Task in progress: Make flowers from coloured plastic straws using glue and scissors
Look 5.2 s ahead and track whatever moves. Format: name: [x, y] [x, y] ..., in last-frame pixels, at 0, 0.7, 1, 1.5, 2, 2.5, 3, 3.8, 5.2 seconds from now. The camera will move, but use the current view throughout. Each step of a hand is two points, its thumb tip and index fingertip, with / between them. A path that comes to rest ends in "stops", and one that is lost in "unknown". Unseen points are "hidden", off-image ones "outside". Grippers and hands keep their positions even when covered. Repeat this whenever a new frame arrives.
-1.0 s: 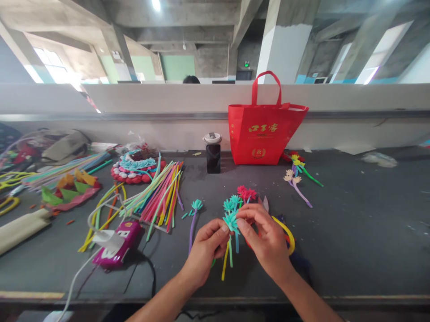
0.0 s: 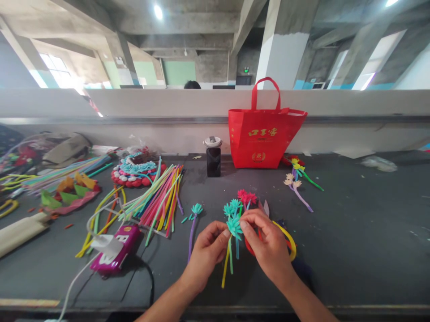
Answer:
turquoise straw flower with green stem: [234, 226] [231, 223] [233, 226] [231, 226] [233, 229] [218, 215] [215, 213] [217, 216] [224, 222]
left hand: [232, 230]/[229, 237] [228, 228]/[225, 239] [230, 232]/[225, 242] [229, 229]/[224, 240] [231, 232]/[228, 242] [219, 222]/[218, 228] [216, 221]/[213, 228] [217, 223]/[213, 229] [224, 228]/[220, 236]
right hand: [242, 222]/[241, 230] [242, 223]/[238, 220] [243, 223]/[240, 228] [241, 223]/[237, 225] [243, 227]/[238, 232] [243, 230]/[236, 229] [236, 239]/[227, 237] [237, 235]/[231, 232] [234, 226]/[233, 232]

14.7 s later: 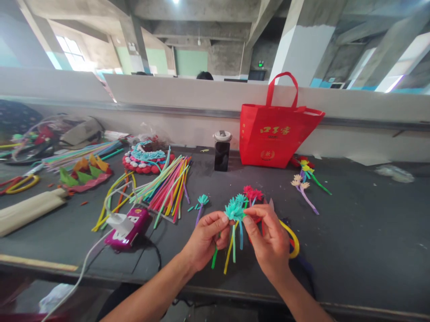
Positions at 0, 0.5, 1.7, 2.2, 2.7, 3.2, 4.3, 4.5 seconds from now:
left hand: [230, 218]/[231, 226] [233, 221]/[232, 229] [238, 225]/[236, 230] [234, 221]/[231, 230] [236, 224]/[233, 231] stops
right hand: [248, 219]/[245, 216] [244, 218]/[242, 222] [247, 217]/[246, 226] [249, 219]/[246, 219] [245, 221]/[241, 220] [246, 220]/[241, 221] stops

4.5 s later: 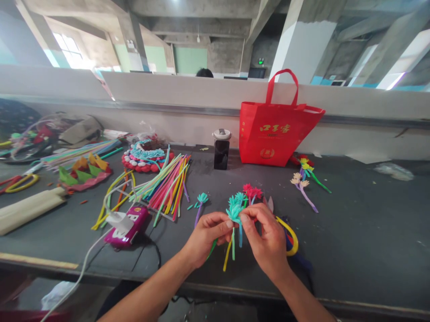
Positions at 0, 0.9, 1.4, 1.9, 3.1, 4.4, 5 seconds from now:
left hand: [234, 223]/[235, 229] [232, 220]/[230, 227] [229, 220]/[231, 229] [231, 218]/[229, 230] [231, 220]/[227, 227] [230, 220]/[229, 227] [233, 221]/[231, 226]
right hand: [245, 216]/[242, 221] [240, 217]/[237, 219] [242, 218]/[239, 222] [242, 217]/[238, 224] [240, 218]/[236, 223] [237, 220]/[236, 221] [242, 218]/[238, 224]

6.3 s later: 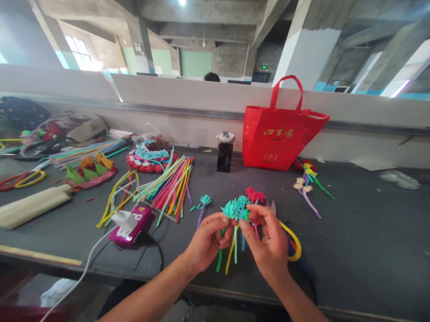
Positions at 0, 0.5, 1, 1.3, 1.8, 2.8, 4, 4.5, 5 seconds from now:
left hand: [230, 219]/[235, 227] [229, 219]/[232, 231] [232, 218]/[229, 227] [234, 221]/[233, 226] [236, 224]/[235, 226] [235, 223]/[234, 232] [234, 222]/[228, 236] [235, 222]/[228, 235] [229, 216]/[230, 231]
right hand: [244, 221]/[248, 210] [240, 222]/[242, 216] [243, 225]/[244, 220] [238, 228]/[237, 224] [241, 227]/[240, 226] [242, 227]/[241, 227] [245, 225]/[245, 233] [244, 224]/[245, 234] [243, 223]/[240, 226]

